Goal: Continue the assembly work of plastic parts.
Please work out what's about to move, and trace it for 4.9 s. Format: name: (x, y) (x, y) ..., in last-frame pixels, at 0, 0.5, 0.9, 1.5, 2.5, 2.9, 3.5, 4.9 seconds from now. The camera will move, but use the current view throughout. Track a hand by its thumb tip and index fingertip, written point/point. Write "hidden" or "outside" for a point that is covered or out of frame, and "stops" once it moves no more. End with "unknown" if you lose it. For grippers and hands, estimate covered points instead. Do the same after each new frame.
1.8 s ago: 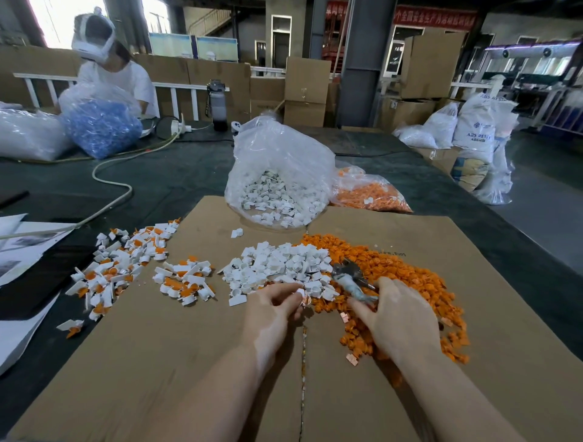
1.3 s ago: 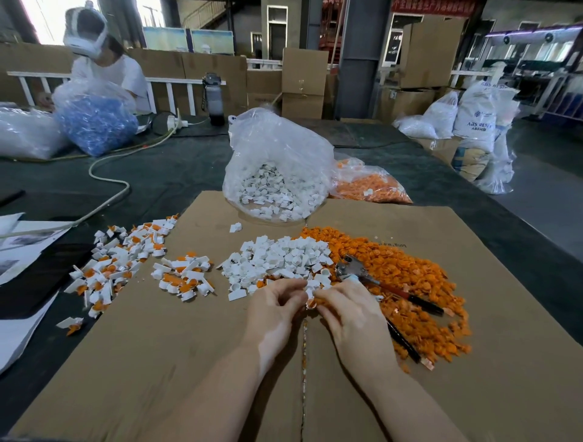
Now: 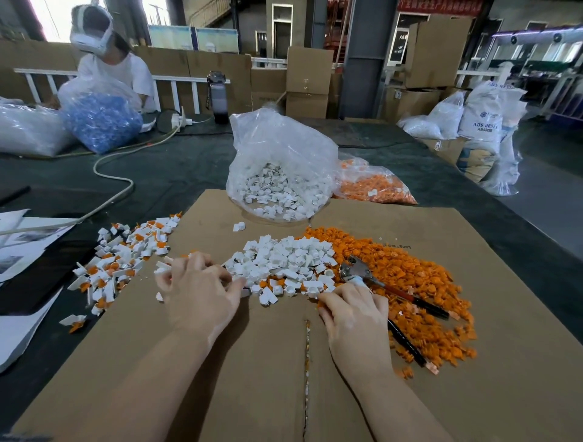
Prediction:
small white and orange plastic clip: hidden hidden (320, 312) (310, 295) (313, 301) (311, 302) (313, 306) (308, 296)
left hand: (240, 270)/(231, 277) (271, 271)/(264, 269) (318, 303)/(329, 299) (300, 292)/(314, 280) (307, 297)/(320, 290) (307, 300)/(321, 296) (306, 306)/(323, 292) (312, 300)/(313, 293)
right hand: (327, 314)/(324, 305) (320, 308)/(329, 307) (332, 303)/(329, 291) (325, 305)/(331, 310) (322, 313)/(333, 323) (321, 316)/(330, 325) (322, 315)/(330, 324) (320, 304)/(328, 284)

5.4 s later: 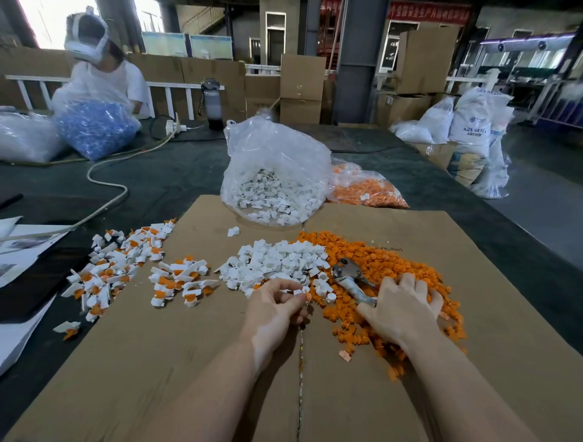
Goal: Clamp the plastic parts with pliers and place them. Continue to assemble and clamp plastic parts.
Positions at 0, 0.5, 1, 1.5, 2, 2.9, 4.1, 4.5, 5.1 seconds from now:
pliers with red and black handles: (366, 293) (325, 281) (314, 283) (318, 285) (313, 289) (367, 288) stops
small white and orange plastic clip: (300, 293) (290, 267) (286, 268) (289, 271) (285, 276) (304, 297) (200, 269) hidden hidden
left hand: (303, 294)/(302, 287) (294, 268)/(292, 264) (286, 270)/(285, 266) (288, 274)/(286, 268) (286, 279)/(284, 273) (297, 291)/(306, 275) (192, 265)/(198, 254) (224, 271)/(226, 261) (340, 321)/(339, 305)
right hand: (359, 296)/(381, 288) (325, 280)/(346, 308) (309, 283)/(327, 318) (308, 287)/(327, 320) (305, 289)/(331, 317) (325, 305)/(327, 289) (353, 315)/(343, 310) (351, 325)/(339, 320) (358, 324)/(352, 315)

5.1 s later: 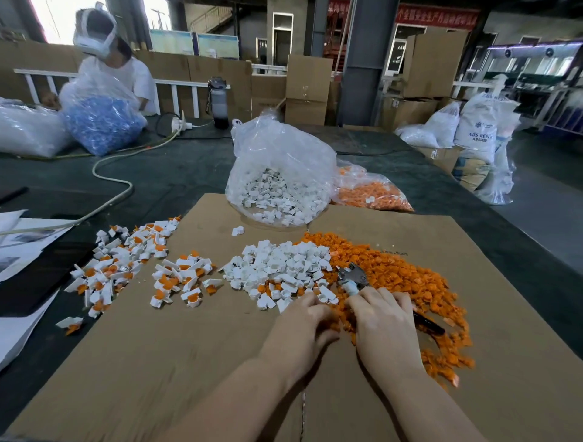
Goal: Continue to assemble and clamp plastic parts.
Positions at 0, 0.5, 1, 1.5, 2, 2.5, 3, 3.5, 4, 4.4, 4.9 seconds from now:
small white and orange plastic clip: hidden hidden hidden (295, 294) (317, 294) (314, 307) (306, 293) (310, 300) (309, 297) (307, 301) (304, 293)
left hand: (345, 325)/(344, 308) (315, 291)/(325, 285) (289, 290)/(288, 280) (301, 291)/(299, 282) (317, 296)/(323, 286) (307, 302)/(312, 292) (302, 294)/(304, 296) (309, 305)/(311, 307) (301, 301)/(310, 289) (305, 302)/(314, 292) (310, 295)/(310, 288)
right hand: (363, 328)/(357, 319) (319, 310)/(321, 299) (331, 313)/(326, 294) (328, 312)/(324, 304) (329, 308)/(326, 300) (329, 302)/(334, 304) (325, 299)/(327, 306) (320, 310)/(330, 320) (316, 305)/(320, 293) (317, 308)/(311, 291) (334, 300)/(346, 281)

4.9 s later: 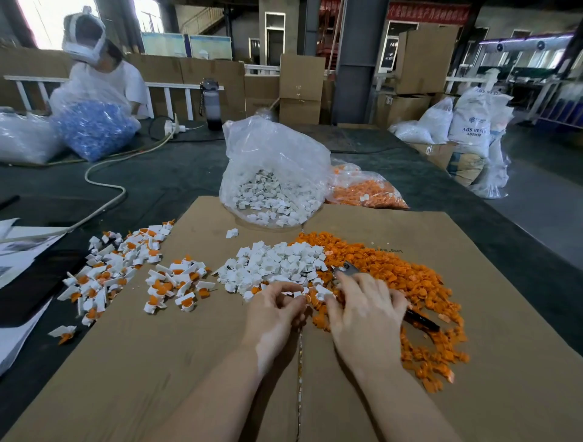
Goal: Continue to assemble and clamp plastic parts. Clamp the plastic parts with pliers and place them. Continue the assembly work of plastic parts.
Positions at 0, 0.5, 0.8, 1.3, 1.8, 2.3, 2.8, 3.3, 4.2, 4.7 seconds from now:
pliers with red and black handles: (352, 272) (358, 290) (328, 281) (343, 286) (333, 290) (328, 294) (333, 294) (370, 286) (380, 295) (380, 295)
small white and orange plastic clip: (299, 293) (296, 288) (295, 269) (301, 269) (292, 266) (291, 267) (291, 273) (304, 293) (307, 307) (305, 305)
left hand: (305, 295)/(304, 289) (303, 286)/(304, 278) (300, 269)/(300, 264) (305, 272)/(316, 258) (290, 269)/(292, 264) (290, 269)/(290, 264) (293, 274)/(291, 268) (300, 291)/(310, 278) (312, 316)/(316, 296) (306, 306)/(312, 295)
right hand: (328, 300)/(340, 280) (349, 298)/(373, 282) (328, 287)/(334, 306) (344, 313)/(325, 306) (337, 312)/(319, 309) (320, 300)/(330, 308) (315, 294)/(334, 298) (359, 286)/(384, 274) (324, 310)/(321, 304) (321, 315)/(321, 309)

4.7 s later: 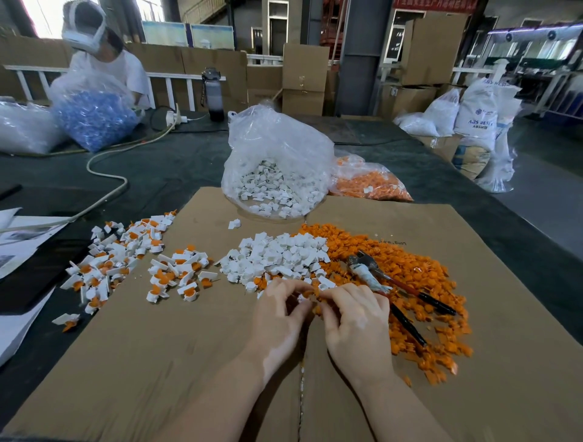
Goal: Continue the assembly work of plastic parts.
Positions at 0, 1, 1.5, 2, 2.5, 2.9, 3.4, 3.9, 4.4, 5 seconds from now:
small white and orange plastic clip: hidden (273, 288) (317, 299) (307, 291) (312, 293) (310, 291) (313, 295) (318, 300) (310, 294) (309, 293)
left hand: (309, 296)/(315, 285) (272, 286)/(273, 275) (326, 298)/(329, 288) (309, 290)/(316, 278) (316, 297)/(314, 293) (311, 293)/(313, 290) (313, 297)/(316, 294) (317, 298)/(323, 301) (309, 295)/(313, 290) (313, 296)/(317, 293)
right hand: (324, 306)/(324, 299) (328, 312)/(328, 310) (336, 305)/(328, 305) (329, 302)/(327, 299) (328, 295)/(328, 294) (324, 297)/(325, 303) (321, 306)/(329, 318) (322, 307)/(329, 319) (315, 305)/(321, 290) (316, 302)/(311, 288)

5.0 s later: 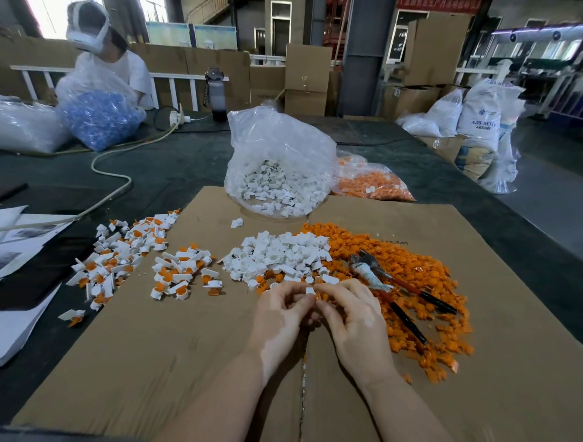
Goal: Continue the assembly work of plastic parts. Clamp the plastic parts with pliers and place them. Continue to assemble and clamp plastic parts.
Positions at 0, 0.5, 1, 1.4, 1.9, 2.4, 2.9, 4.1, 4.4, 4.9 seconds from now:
pliers with red and black handles: (386, 285) (381, 281) (361, 265) (343, 280) (347, 283) (383, 277) (395, 288) stops
small white and orange plastic clip: (311, 291) (310, 281) (307, 260) (299, 258) (302, 260) (313, 283) (318, 289) (312, 303) stops
left hand: (315, 294)/(319, 292) (316, 282)/(318, 285) (313, 261)/(315, 264) (301, 260)/(303, 263) (306, 260)/(308, 262) (312, 281)/(316, 276) (313, 285)/(318, 283) (318, 303)/(323, 283) stops
right hand: (317, 300)/(312, 286) (379, 291)/(393, 284) (357, 270)/(370, 278) (334, 291)/(345, 305) (338, 292)/(351, 299) (363, 282)/(395, 276) (334, 299)/(322, 282) (319, 303)/(321, 306) (318, 304)/(324, 308) (323, 305)/(318, 306)

